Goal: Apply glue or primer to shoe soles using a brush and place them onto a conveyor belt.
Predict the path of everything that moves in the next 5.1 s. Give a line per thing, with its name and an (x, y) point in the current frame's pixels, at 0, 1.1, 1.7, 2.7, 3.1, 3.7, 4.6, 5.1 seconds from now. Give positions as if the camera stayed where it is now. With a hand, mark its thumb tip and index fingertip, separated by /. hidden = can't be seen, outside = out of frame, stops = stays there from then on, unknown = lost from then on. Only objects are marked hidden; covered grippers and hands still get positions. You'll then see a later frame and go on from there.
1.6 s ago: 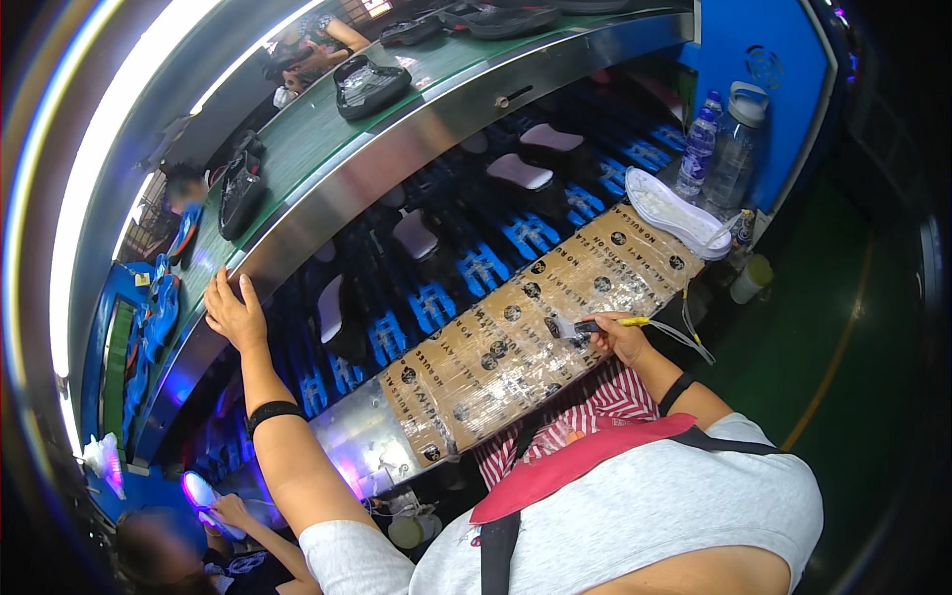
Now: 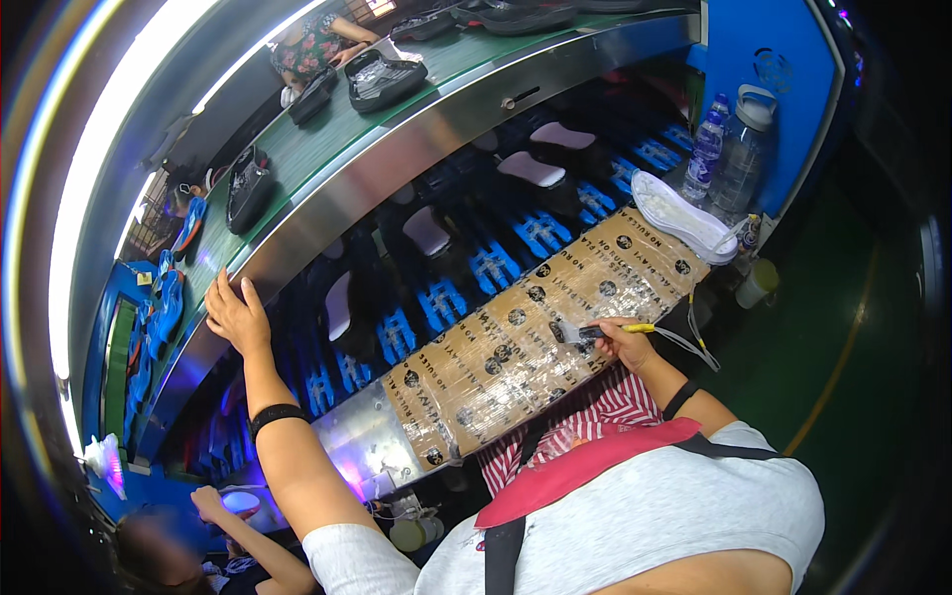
glue brush with black and yellow handle: (599, 330) (607, 325) (606, 322) (603, 325) (600, 328) (590, 293) (503, 191) (459, 208)
blue shoe sole with orange trim: (167, 306) (171, 291) (173, 331) (388, 406) stops
left hand: (246, 279)/(223, 269) (180, 323)/(161, 314) (162, 344)/(160, 347) (328, 383)/(291, 379) (263, 186)/(207, 190) (251, 189)/(203, 191) (496, 260)/(458, 270) (496, 247)/(452, 260)
right hand: (603, 324)/(591, 326) (611, 317)/(601, 318) (609, 313)/(596, 314) (605, 317)/(592, 320) (604, 319)/(590, 322) (600, 280)/(578, 284) (483, 184)/(484, 196) (443, 209)/(448, 211)

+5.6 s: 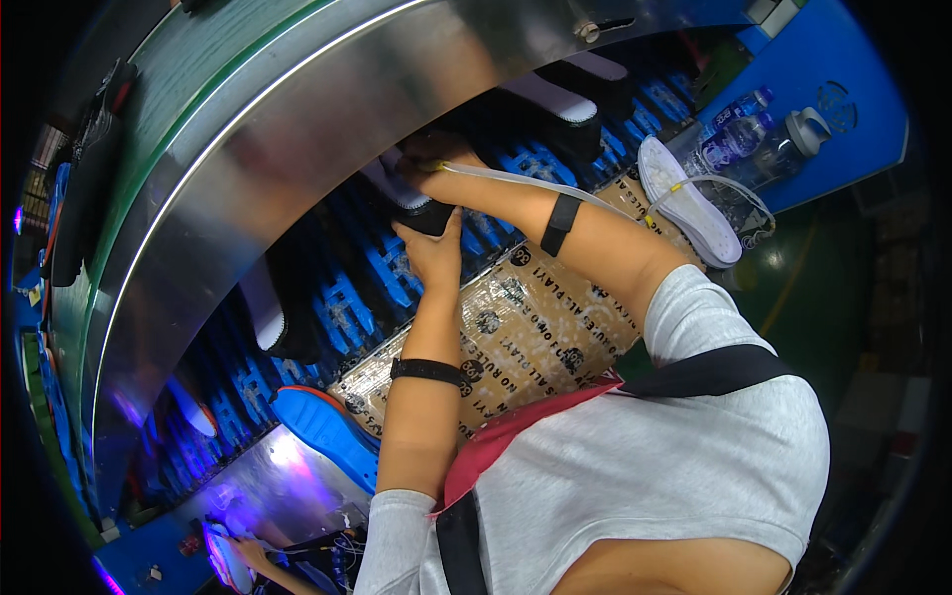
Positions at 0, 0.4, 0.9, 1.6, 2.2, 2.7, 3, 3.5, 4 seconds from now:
glue brush with black and yellow handle: (421, 164) (467, 123) hidden hidden hidden (472, 226) (475, 199) (425, 143) (419, 161)
left hand: (460, 211)/(389, 223) (459, 206)/(396, 215) (458, 215)/(390, 222) (459, 213)/(404, 210) (451, 215)/(399, 215) (453, 225)/(412, 210) (461, 218)/(410, 209) stops
right hand: (402, 168)/(404, 158) (436, 151)/(441, 145) (394, 102)/(390, 99) (390, 131)/(391, 126) (393, 136)/(387, 120) (485, 243)/(460, 239) (464, 215)/(450, 197) (414, 119)/(424, 126) (399, 142)/(399, 137)

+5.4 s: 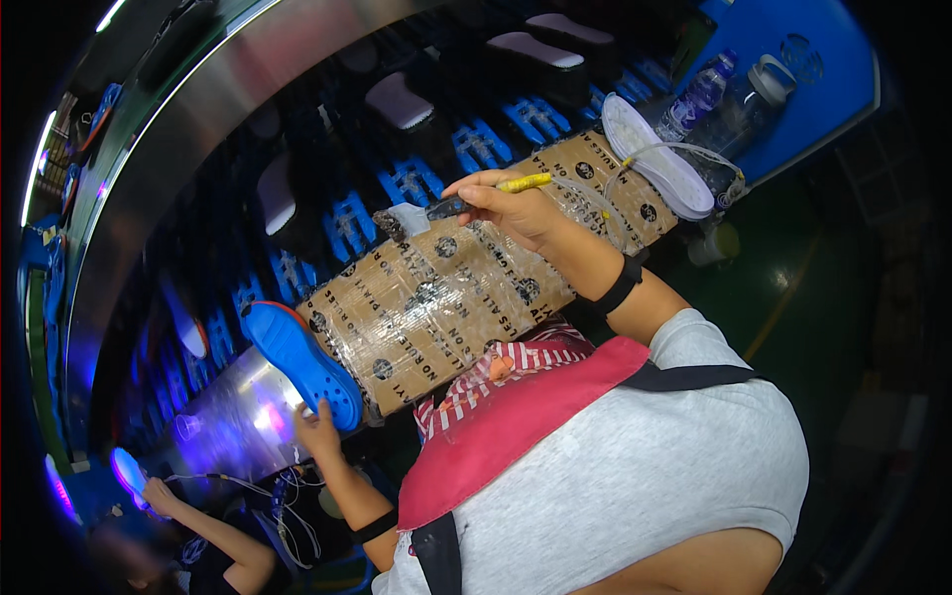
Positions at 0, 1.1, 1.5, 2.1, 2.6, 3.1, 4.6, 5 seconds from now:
glue brush with black and yellow handle: (461, 202) (496, 290) (476, 330) (431, 403) (433, 381) (441, 413) (436, 377) (434, 380)
blue shoe sole with orange trim: (303, 363) (341, 378) (366, 355) (379, 342) (369, 346) (352, 349) hidden hidden
left hand: (318, 401)/(308, 402) (351, 421)/(380, 365) (364, 389)/(403, 340) (395, 384)/(411, 337) (384, 387)/(404, 343) (368, 386)/(392, 333) unknown
right hand: (464, 190)/(448, 194) (500, 297)/(477, 281) (473, 344)/(454, 324) (425, 397)/(412, 389) (425, 398)/(410, 388) (432, 415)/(417, 409) (432, 402)/(419, 384) (421, 412)/(406, 395)

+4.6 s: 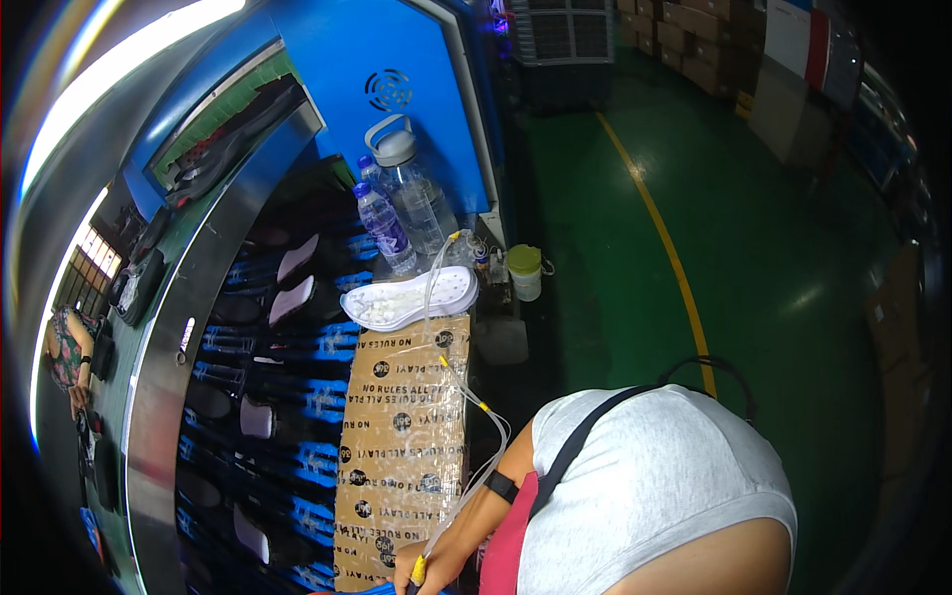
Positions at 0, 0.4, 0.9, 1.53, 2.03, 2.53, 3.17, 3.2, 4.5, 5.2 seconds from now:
glue brush with black and yellow handle: (415, 579) (417, 581) (427, 577) outside (413, 575) (419, 568) (447, 585) (454, 585) (471, 578) (448, 563)
blue shoe sole with orange trim: hidden hidden outside outside outside outside outside outside (417, 566) (397, 586)
right hand: (427, 594)/(411, 591) outside (435, 588)/(420, 589) outside (423, 589)/(404, 589) (427, 581)/(403, 579) (462, 593)/outside (470, 593)/outside (476, 574)/(464, 591) (462, 568)/(443, 579)

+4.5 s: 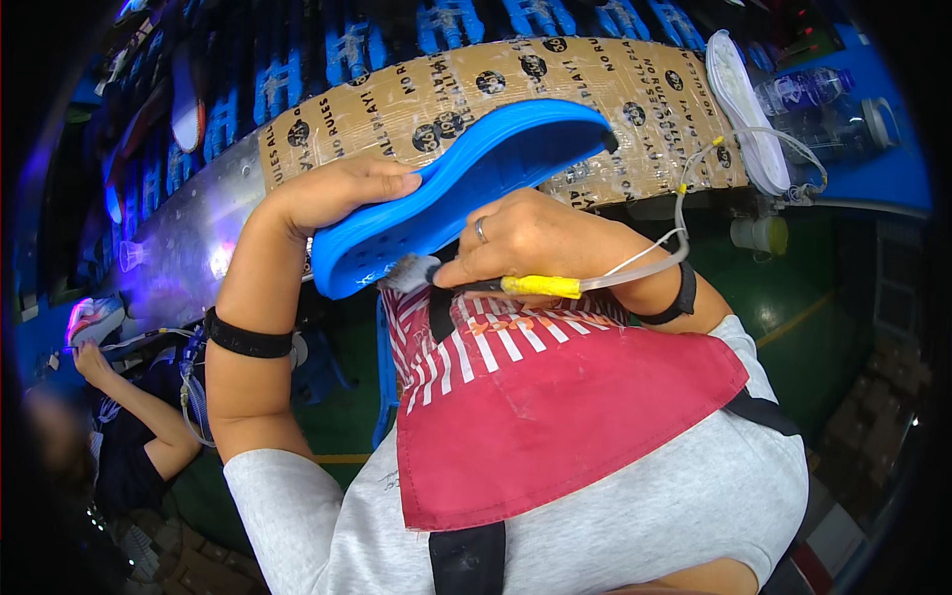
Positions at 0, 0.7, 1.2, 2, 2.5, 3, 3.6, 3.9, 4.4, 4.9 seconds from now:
glue brush with black and yellow handle: (479, 281) (512, 243) (522, 166) (397, 214) (397, 236) (427, 260) (433, 273) (443, 268) (473, 297) (465, 290)
blue shoe sole with orange trim: (454, 186) (378, 165) (367, 183) (361, 141) (333, 129) (286, 138) (278, 121) (351, 131) (452, 174) (413, 187)
left hand: (415, 174)/(434, 191) (349, 180)/(379, 182) (304, 224)/(380, 175) (321, 215)/(373, 150) (301, 216)/(368, 126) (256, 223)/(313, 121) (225, 239)/(310, 114) (239, 213)/(348, 111) (337, 161)/(389, 150) (323, 168)/(369, 155)
right hand: (487, 285)/(449, 279) (505, 268)/(479, 245) (508, 188)/(496, 153) (384, 224)/(373, 197) (383, 258)/(370, 226) (413, 292)/(389, 256) (426, 302)/(398, 274) (434, 294)/(405, 270) (462, 309)/(435, 302) (476, 287)/(443, 283)

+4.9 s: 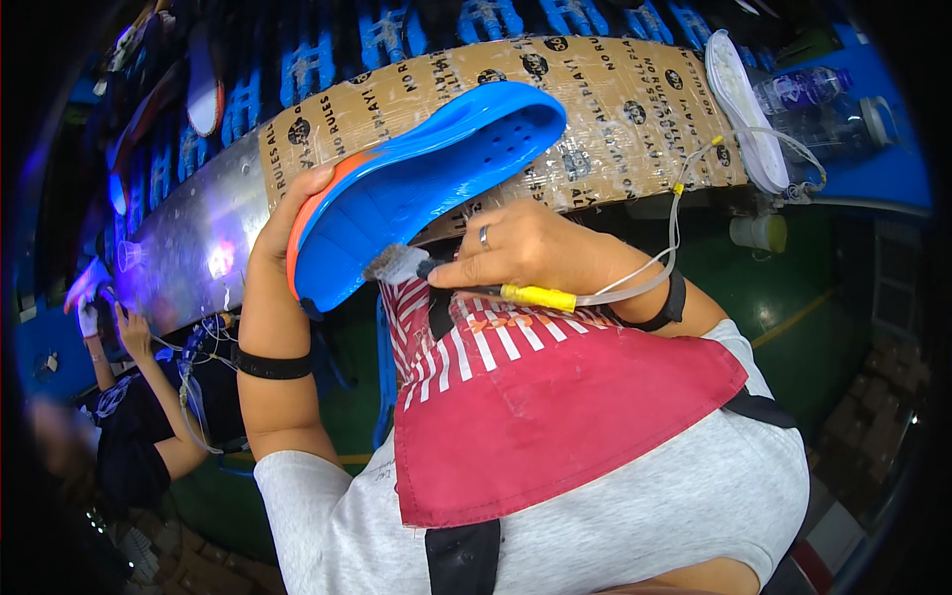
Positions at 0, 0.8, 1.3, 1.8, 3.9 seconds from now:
glue brush with black and yellow handle: (469, 283) (479, 265) (495, 148) (517, 152) (568, 152)
blue shoe sole with orange trim: (416, 181) (383, 170) (395, 181) (336, 172) hidden
left hand: (328, 160)/(372, 150) (297, 178)/(355, 157) (324, 200)/(399, 171) (277, 254)/(327, 186) (173, 116)/(198, 62)
right hand: (480, 281)/(446, 276) (470, 290)/(450, 266) (472, 163)/(469, 131) (499, 166)/(494, 137) (549, 168)/(540, 140)

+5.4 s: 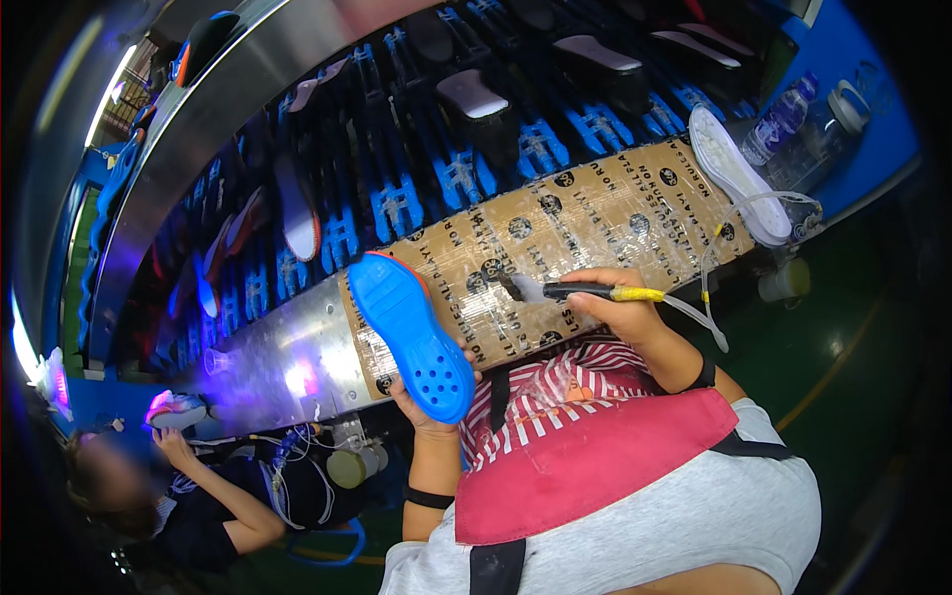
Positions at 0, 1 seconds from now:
glue brush with black and yellow handle: (580, 290) (487, 343)
blue shoe sole with orange trim: (411, 336) (453, 310)
left hand: (395, 374)/(443, 337) (451, 343)/(484, 321)
right hand: (570, 302)/(562, 282) (477, 349)/(467, 331)

